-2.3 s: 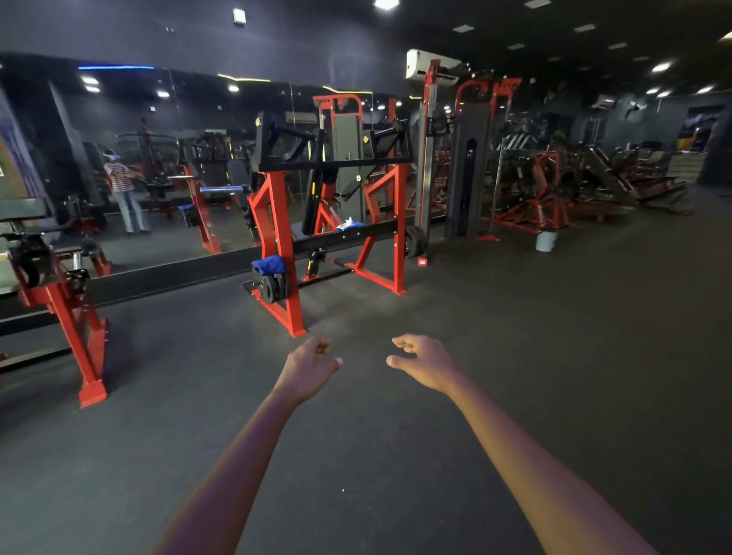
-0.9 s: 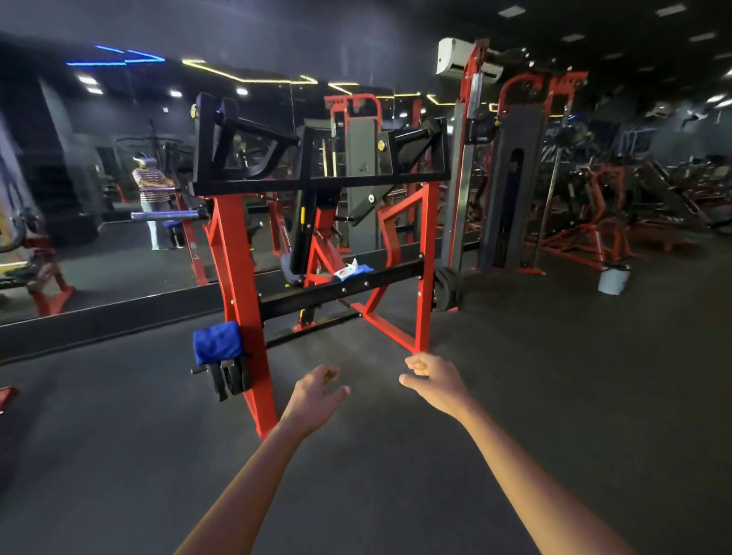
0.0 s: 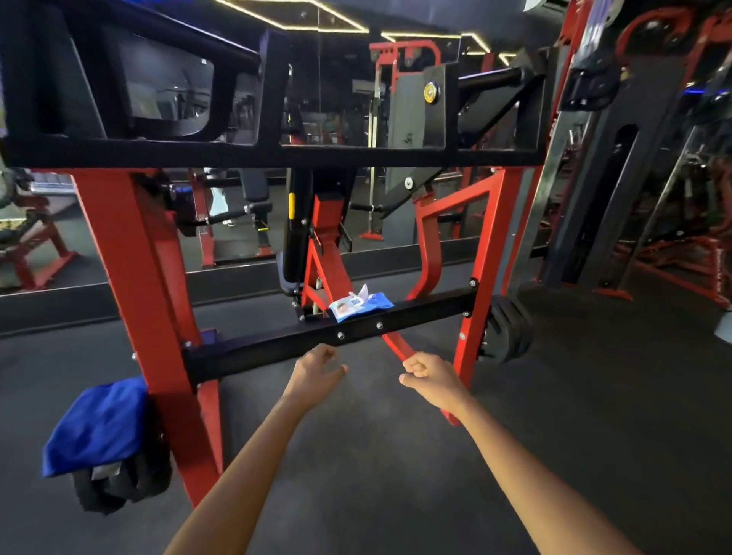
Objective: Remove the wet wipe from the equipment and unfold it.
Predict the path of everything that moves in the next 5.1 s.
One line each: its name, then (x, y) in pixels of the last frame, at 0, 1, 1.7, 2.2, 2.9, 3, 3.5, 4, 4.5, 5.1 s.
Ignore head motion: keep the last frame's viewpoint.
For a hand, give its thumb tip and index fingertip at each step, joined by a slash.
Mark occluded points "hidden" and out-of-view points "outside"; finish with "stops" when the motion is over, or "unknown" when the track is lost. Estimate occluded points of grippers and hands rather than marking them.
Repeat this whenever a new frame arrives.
white wet wipe: (360, 295) (360, 295) (361, 291) (366, 282) (362, 259) (354, 256) (295, 279) (155, 350) outside outside
left hand: (345, 366)/(337, 352) (350, 286)/(346, 285) (358, 296)/(351, 292) (358, 299)/(351, 294) (340, 273)/(330, 271) (331, 269)/(321, 266) (270, 288)/(255, 292) (96, 392)/(58, 395) outside outside
right hand: (401, 377)/(403, 367) (369, 273)/(367, 272) (367, 278)/(366, 279) (371, 268)/(371, 267) (362, 247)/(362, 245) (355, 245)/(356, 245) (291, 263)/(292, 263) (150, 323)/(154, 321) outside outside

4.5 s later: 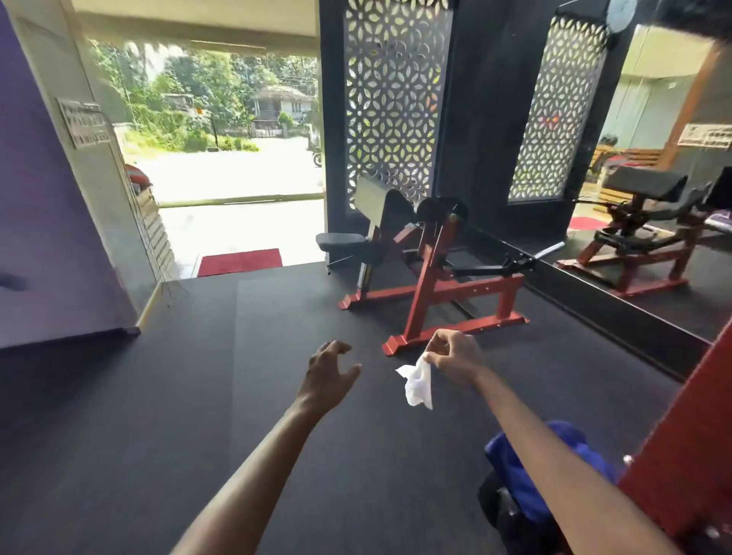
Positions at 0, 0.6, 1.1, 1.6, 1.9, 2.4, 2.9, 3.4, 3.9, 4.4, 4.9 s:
white wet wipe: (416, 383) (413, 277) (465, 236) (524, 221) (550, 215) (579, 200) (588, 189) (565, 191) (528, 189) (507, 192) (500, 197)
left hand: (359, 357)/(349, 340) (386, 260)/(382, 254) (441, 227)/(441, 224) (506, 216)/(506, 213) (535, 212)/(534, 209) (557, 200)/(557, 198) (564, 195)/(562, 193) (544, 196)/(541, 195) (515, 198)/(511, 197) (512, 195)/(509, 195) (503, 197)/(500, 197)
right hand: (428, 354)/(428, 353) (423, 258)/(423, 259) (474, 229)/(474, 228) (533, 216)/(533, 215) (559, 210)/(559, 209) (586, 195)/(586, 195) (591, 183)/(593, 183) (567, 184)/(568, 184) (529, 185)/(531, 184) (507, 188)/(509, 186) (500, 188)/(500, 188)

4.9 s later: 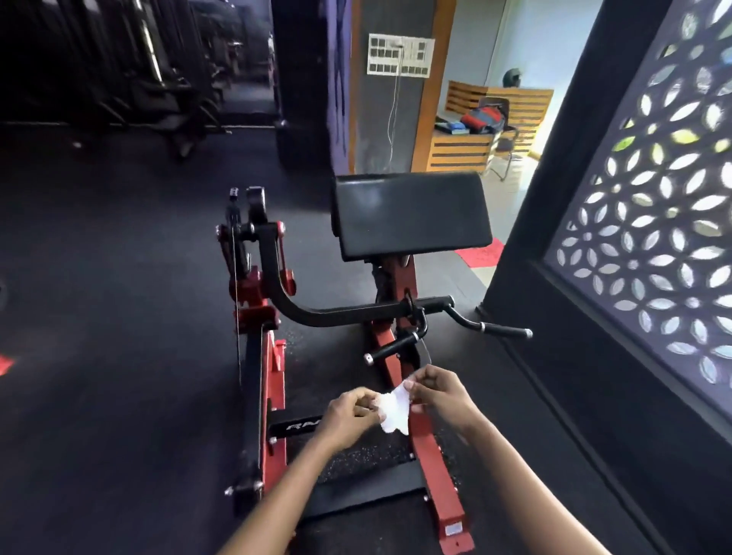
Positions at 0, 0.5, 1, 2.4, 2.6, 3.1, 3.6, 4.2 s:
white wet wipe: (395, 410) (441, 359) (433, 337) (388, 321) (391, 318) (404, 306) (405, 308) (407, 316)
left hand: (384, 416)/(381, 404) (410, 361)/(409, 367) (383, 322)/(388, 323) (381, 290)/(378, 294) (371, 295)/(372, 299) (365, 284)/(368, 286) (385, 283)/(380, 281) (382, 309)/(380, 302)
right hand: (405, 385)/(409, 388) (465, 340)/(469, 342) (476, 333)/(476, 334) (391, 314)/(398, 311) (404, 307)/(406, 303) (408, 281)/(409, 276) (418, 293)/(417, 283) (417, 312)/(413, 298)

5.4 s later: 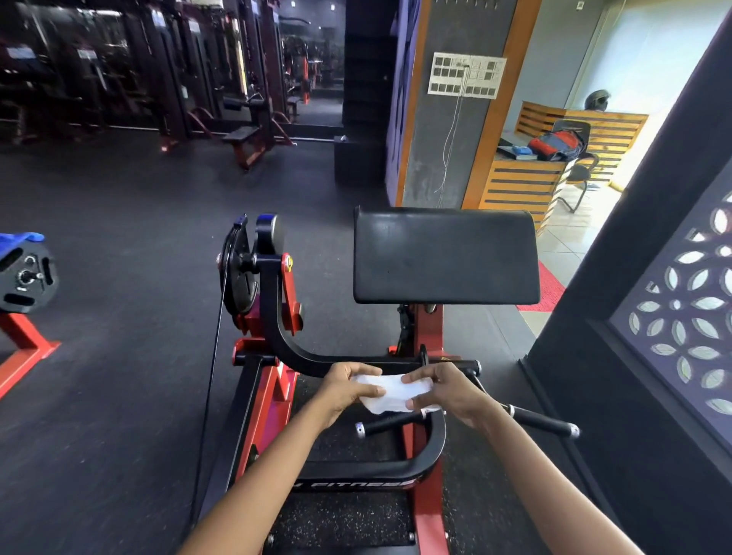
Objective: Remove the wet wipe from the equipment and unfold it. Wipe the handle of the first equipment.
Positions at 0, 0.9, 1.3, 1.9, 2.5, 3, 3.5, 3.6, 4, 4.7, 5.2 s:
white wet wipe: (395, 392) (380, 389) (374, 430) (415, 405) (408, 408) (367, 421) (379, 419) (404, 411) (399, 402) (361, 412) (409, 405)
left hand: (383, 393)/(381, 377) (374, 371)/(385, 384) (368, 418)/(380, 430) (369, 390)/(357, 375) (364, 365)/(358, 352) (363, 367)/(355, 358) stops
right hand: (405, 411)/(403, 387) (373, 397)/(378, 390) (383, 439)/(374, 431) (417, 411)/(411, 400) (410, 413)/(405, 402) (373, 427)/(370, 418) (392, 424)/(386, 413) (413, 419)/(407, 407) (407, 408)/(407, 411) (367, 407)/(374, 423) (417, 416)/(410, 406)

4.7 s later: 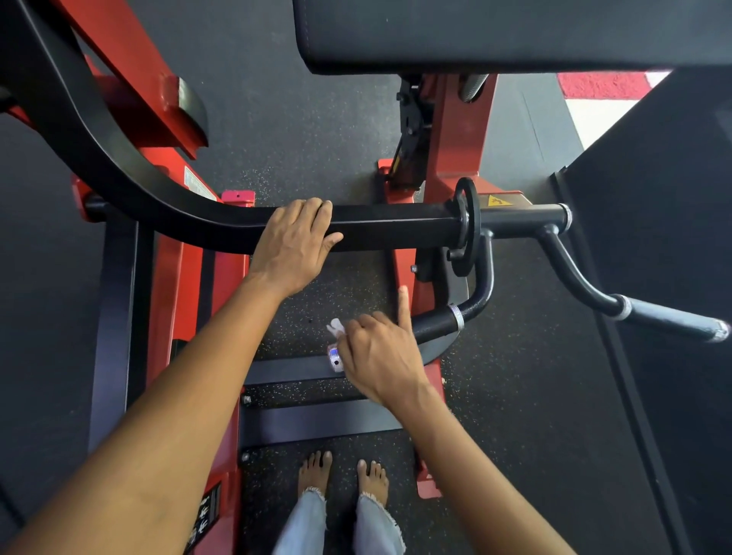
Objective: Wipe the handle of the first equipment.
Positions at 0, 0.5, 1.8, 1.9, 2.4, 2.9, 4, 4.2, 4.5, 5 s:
white wet wipe: (336, 330) (433, 311) (448, 343) (437, 339) (360, 357) (429, 362) (691, 289) (626, 305) (653, 315) (707, 325)
left hand: (335, 231)/(318, 209) (334, 231)/(318, 208) (336, 229)/(319, 205) (335, 230)/(319, 205) (335, 230)/(320, 205) (335, 230)/(320, 206) (588, 246)/(570, 204) (576, 245)/(553, 207) (568, 242)/(554, 205) (567, 240)/(557, 202)
right hand: (348, 325)/(362, 345) (449, 333)/(436, 315) (459, 335)/(451, 323) (462, 335)/(441, 318) (394, 338)/(361, 334) (426, 351)/(430, 357) (693, 311)/(698, 279) (635, 320)/(641, 292) (656, 334)/(660, 302) (705, 346)/(715, 317)

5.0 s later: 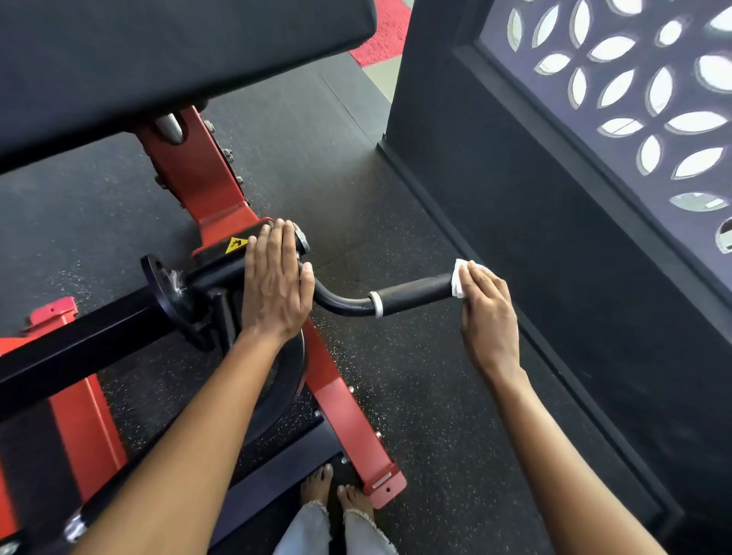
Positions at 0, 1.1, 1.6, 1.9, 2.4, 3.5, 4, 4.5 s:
white wet wipe: (462, 278) (436, 269) (373, 297) (389, 296) (416, 306) (378, 322) (454, 301) (391, 316)
right hand: (467, 298)/(465, 268) (442, 256)/(447, 280) (375, 282)/(383, 302) (394, 314)/(394, 295) (423, 305)/(429, 301) (391, 322)/(397, 319) (459, 301)/(467, 298) (396, 320)/(395, 309)

